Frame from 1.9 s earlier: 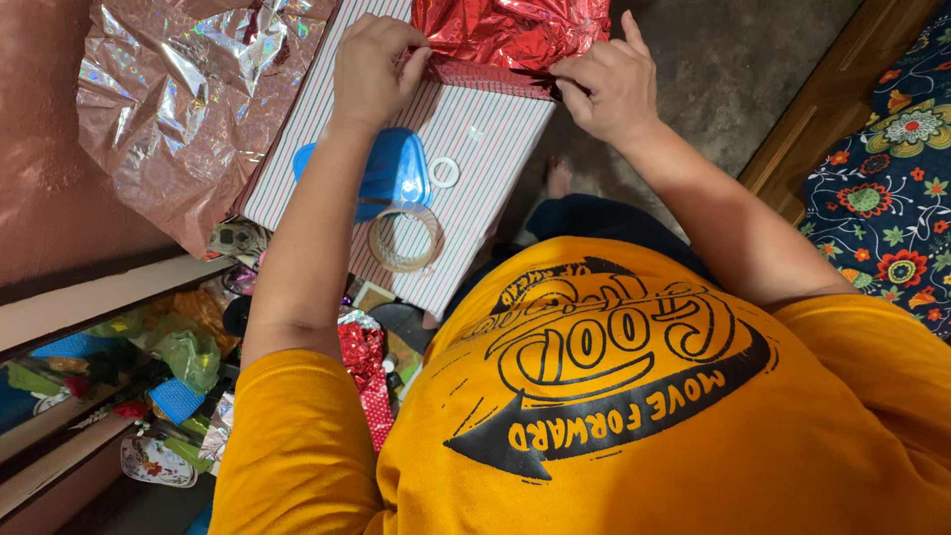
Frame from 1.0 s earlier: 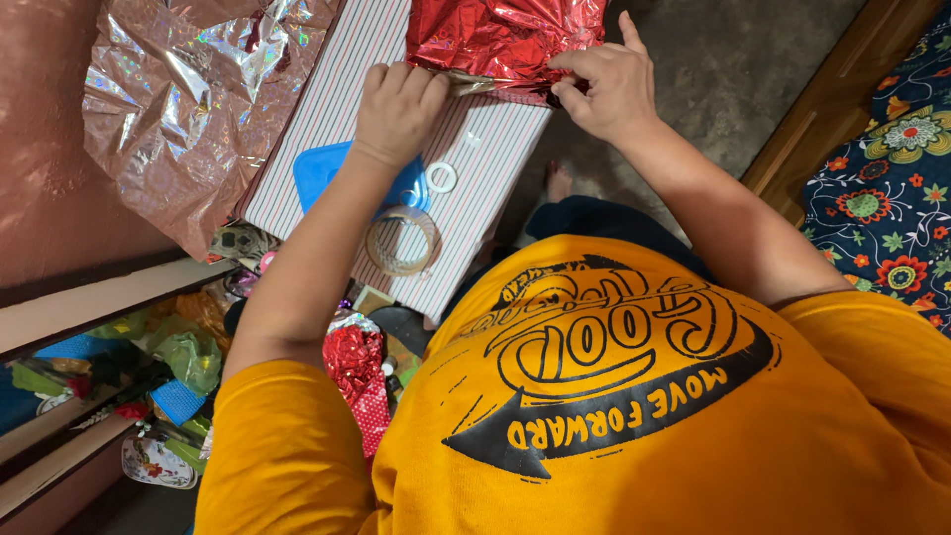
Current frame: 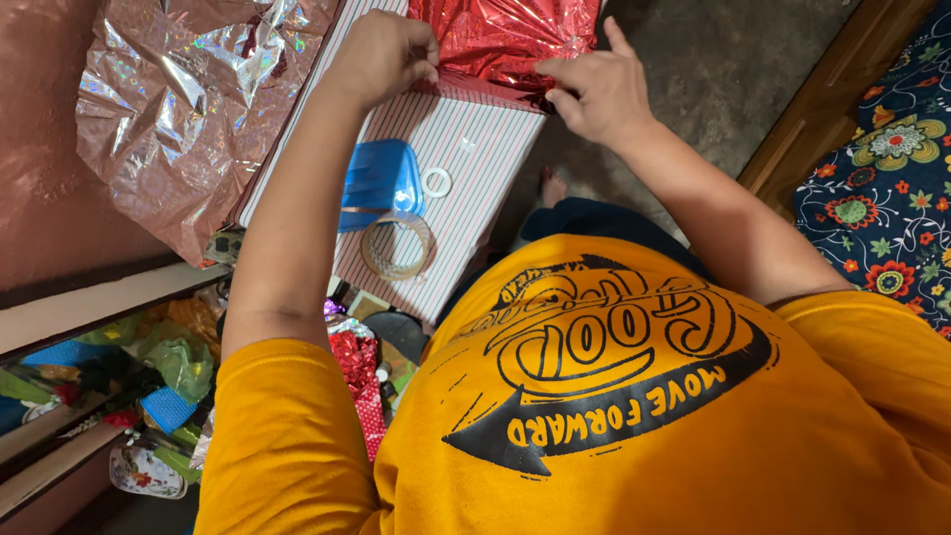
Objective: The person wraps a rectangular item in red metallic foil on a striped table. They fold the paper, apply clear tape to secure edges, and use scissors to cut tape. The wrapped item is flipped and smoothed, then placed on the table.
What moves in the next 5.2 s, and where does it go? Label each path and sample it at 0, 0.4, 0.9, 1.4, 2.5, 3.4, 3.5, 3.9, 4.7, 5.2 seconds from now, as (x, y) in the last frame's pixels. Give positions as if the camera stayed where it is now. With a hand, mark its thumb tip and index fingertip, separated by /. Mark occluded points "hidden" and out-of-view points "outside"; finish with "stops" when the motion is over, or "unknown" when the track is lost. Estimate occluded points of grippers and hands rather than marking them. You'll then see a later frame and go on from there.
red foil-wrapped rectangular item: (505, 45) (507, 34) (513, 28) outside outside outside outside outside outside outside
small white tape roll: (435, 183) (435, 183) (435, 183) (435, 183) (435, 183) (435, 183) (435, 183) (443, 193) (417, 175) (380, 144)
left hand: (433, 70)/(428, 57) (435, 70)/(431, 60) (435, 75)/(424, 67) (417, 100)/(409, 101) (465, 75)/(453, 80) (441, 79)/(423, 90) (440, 72)/(419, 84) (443, 65)/(406, 94) (440, 68)/(420, 80) (439, 78)/(408, 87)
right hand: (560, 96)/(545, 73) (559, 104)/(526, 89) (562, 102)/(533, 93) (541, 135)/(516, 121) (579, 71)/(549, 83) (419, 180)/(401, 169) (445, 194)/(424, 170) (440, 196)/(429, 189) (423, 188)/(403, 202) (382, 179)/(394, 177)

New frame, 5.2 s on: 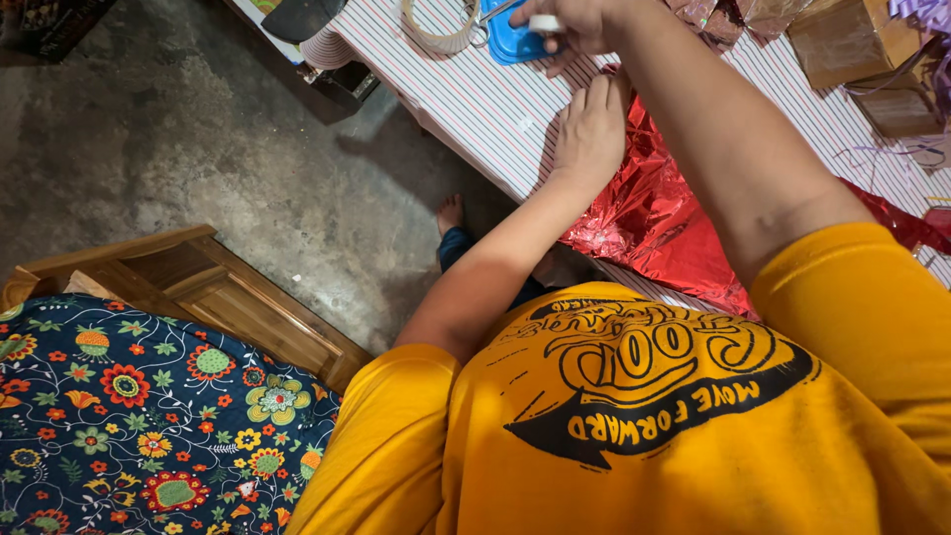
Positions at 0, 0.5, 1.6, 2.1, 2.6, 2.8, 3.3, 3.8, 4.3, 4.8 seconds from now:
red foil-wrapped rectangular item: (721, 223) (717, 220) (745, 216) (746, 219) (751, 220) (754, 222) (762, 223) (762, 227) (761, 228) (760, 235)
small white tape roll: (545, 24) (579, 9) (650, 69) (658, 63) (722, 71) (710, 90) (708, 89) (707, 101) hidden hidden
left hand: (614, 113)/(618, 79) (616, 109)/(625, 59) (630, 116)/(612, 67) (629, 117)/(608, 67) (631, 117)/(612, 67) (633, 120)/(615, 68) (634, 110)/(618, 93) (636, 111)/(611, 90) (647, 116)/(614, 94) (647, 120)/(610, 95)
right hand: (527, 12)/(520, 27) outside/(569, 4) (659, 66)/(668, 49) (664, 53)/(672, 39) (701, 27)/(698, 44) (681, 70)/(666, 72) (679, 64)/(663, 69) (681, 85)/(651, 83) (667, 117)/(637, 92) (681, 102)/(634, 91)

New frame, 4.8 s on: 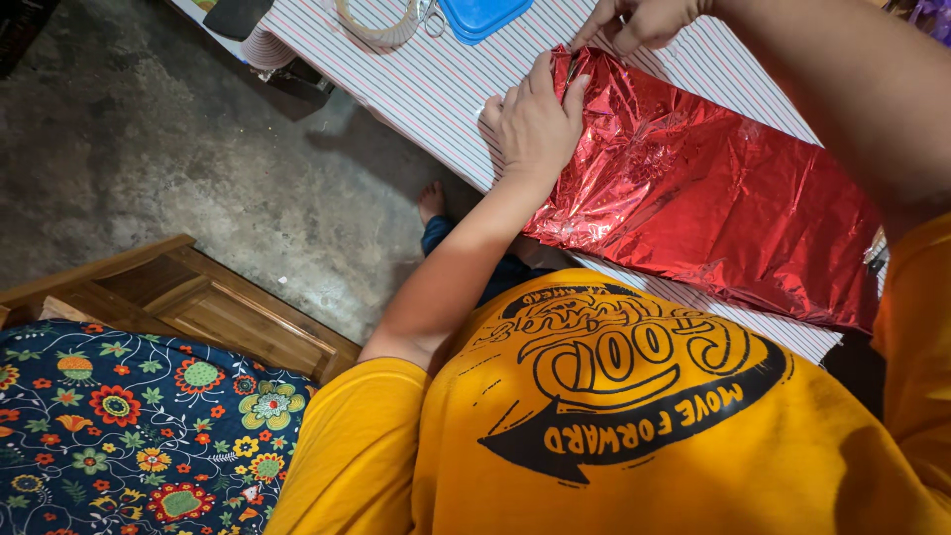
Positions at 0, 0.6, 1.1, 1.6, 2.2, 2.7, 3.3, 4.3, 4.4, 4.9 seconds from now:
red foil-wrapped rectangular item: (706, 190) (706, 193) (708, 190) (708, 193) (708, 190) (712, 190) (708, 194) (680, 216) (666, 213) (653, 231)
small white tape roll: hidden hidden (640, 62) (642, 45) (644, 28) (649, 21) (659, 65) (711, 87) (700, 136) (707, 238)
left hand: (582, 80)/(543, 56) (579, 91)/(550, 58) (582, 87)/(545, 54) (582, 92)/(559, 66) (578, 99)/(571, 67) (581, 90)/(554, 57) (559, 81)/(540, 66) (561, 85)/(597, 62) (553, 81)/(578, 77) (537, 93)/(540, 83)
right hand: (622, 58)/(575, 50) (606, 84)/(563, 73) (624, 67)/(584, 51) (613, 88)/(568, 56) (629, 19)/(626, 23) (625, 5)/(637, 21) (620, 59)/(598, 57) (705, 55)/(688, 51) (704, 109)/(685, 84) (724, 210)/(712, 181)

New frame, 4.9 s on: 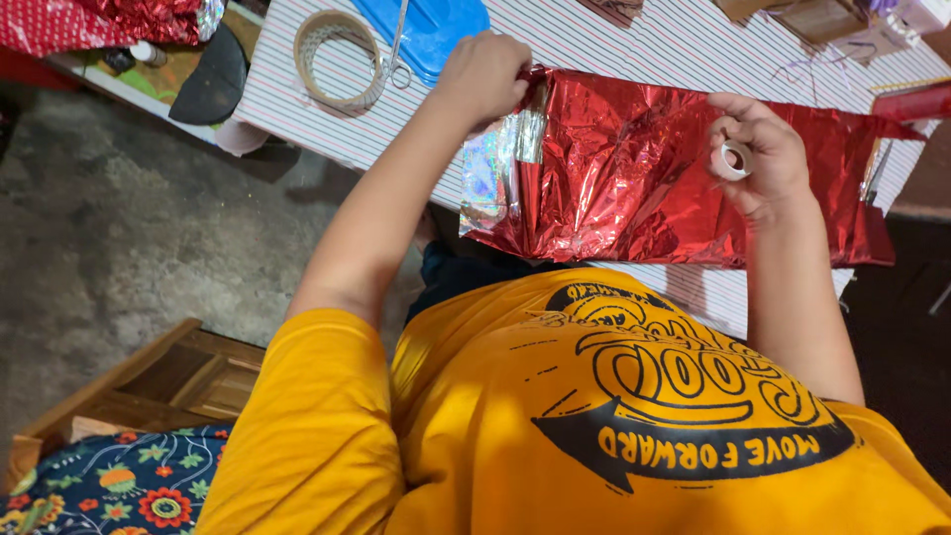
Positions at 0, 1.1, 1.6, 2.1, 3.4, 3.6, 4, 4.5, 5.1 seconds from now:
red foil-wrapped rectangular item: (676, 171) (692, 158) (669, 154) (642, 86) stops
small white tape roll: (731, 160) (629, 133) (586, 72) (615, 28) (542, 118) (534, 135) (478, 110) (456, 96) (359, 108)
small silver scissors: (398, 45) (398, 45) (398, 45) (398, 45) (398, 45) (398, 45) (398, 45) (398, 45) outside
left hand: (518, 83)/(518, 73) (487, 63)/(491, 55) (491, 61)/(480, 22) (540, 75)/(552, 88) (478, 112)/(470, 104) (449, 110)/(441, 105) (437, 54)/(430, 44) (444, 69)/(434, 29) (349, 89)/(361, 49)
right hand: (739, 128)/(716, 105) (618, 97)/(596, 74) (562, 61)/(546, 55) outside (545, 132)/(546, 118) (525, 141)/(525, 117) (479, 121)/(480, 87) (459, 113)/(468, 80) (391, 39)/(416, 7)

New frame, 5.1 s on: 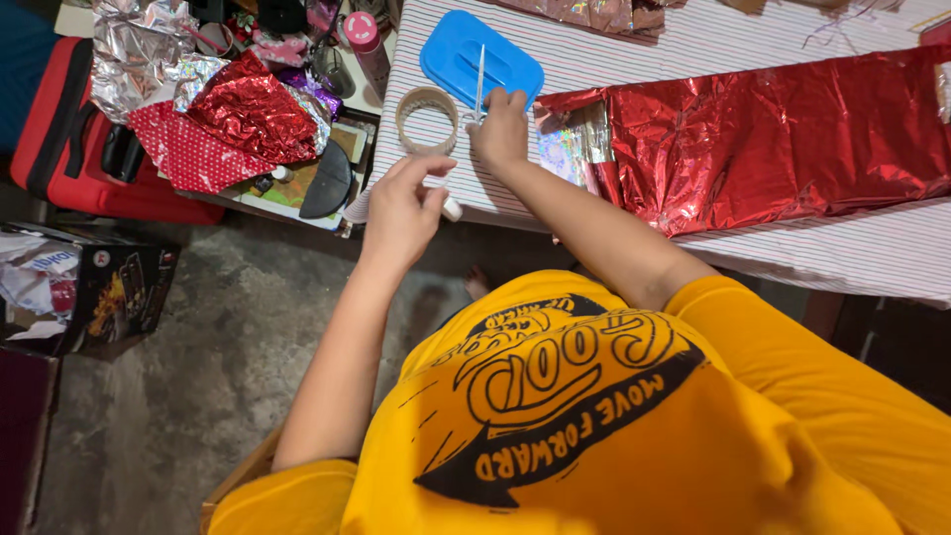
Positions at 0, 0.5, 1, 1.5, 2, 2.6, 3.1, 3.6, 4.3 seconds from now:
small white tape roll: (447, 205) (427, 200) (428, 189) (432, 193) (440, 205) (449, 224) (460, 226) (444, 216) (396, 232)
small silver scissors: (478, 95) (473, 88) (482, 99) (494, 170) (515, 196) (495, 196) (502, 196) (524, 164) (476, 165)
left hand: (440, 191)/(447, 162) (418, 180)/(413, 140) (412, 163)/(413, 123) (415, 168)/(417, 121) (433, 184)/(439, 130) (451, 201)/(474, 153) (462, 204)/(479, 146) (424, 173)/(421, 125) (367, 195)/(360, 166)
right hand: (470, 130)/(489, 102) (485, 111)/(493, 97) (487, 127)/(480, 125) (511, 185)/(476, 176) (530, 236)/(513, 216) (528, 237)/(505, 213) (540, 225)/(513, 210) (529, 195)/(523, 158) (491, 182)/(497, 168)

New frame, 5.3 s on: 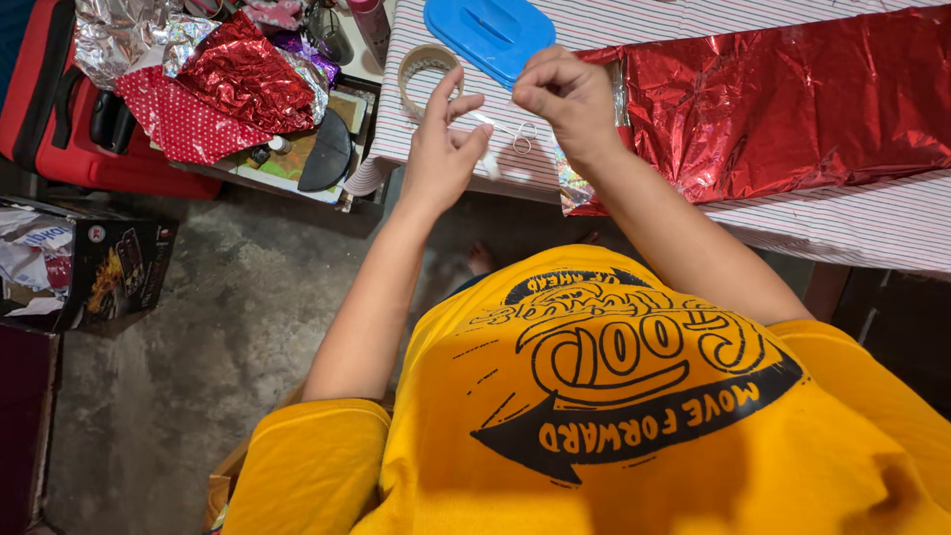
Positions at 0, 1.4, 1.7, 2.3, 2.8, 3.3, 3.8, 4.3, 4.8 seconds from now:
red foil-wrapped rectangular item: (780, 107) (780, 107) (780, 107) (780, 107) (780, 107) (790, 69) (776, 75) (768, 82) (795, 76)
small white tape roll: (487, 163) (504, 133) (581, 27) (588, 7) (520, 16) stops
left hand: (487, 131)/(456, 70) (490, 111)/(465, 55) (487, 124)/(466, 84) (537, 129)/(524, 99) (557, 153)/(544, 131) (589, 207)/(588, 215) (565, 178)/(560, 183) (555, 178)/(552, 198) (639, 189)/(608, 149)
right hand: (515, 96)/(520, 91) (501, 146)/(489, 127) (582, 33)/(572, 28) (585, 13)/(589, 11) outside (590, 39)/(584, 4) (597, 33)/(593, 12) (601, 41)/(589, 19) (648, 154)/(613, 135)

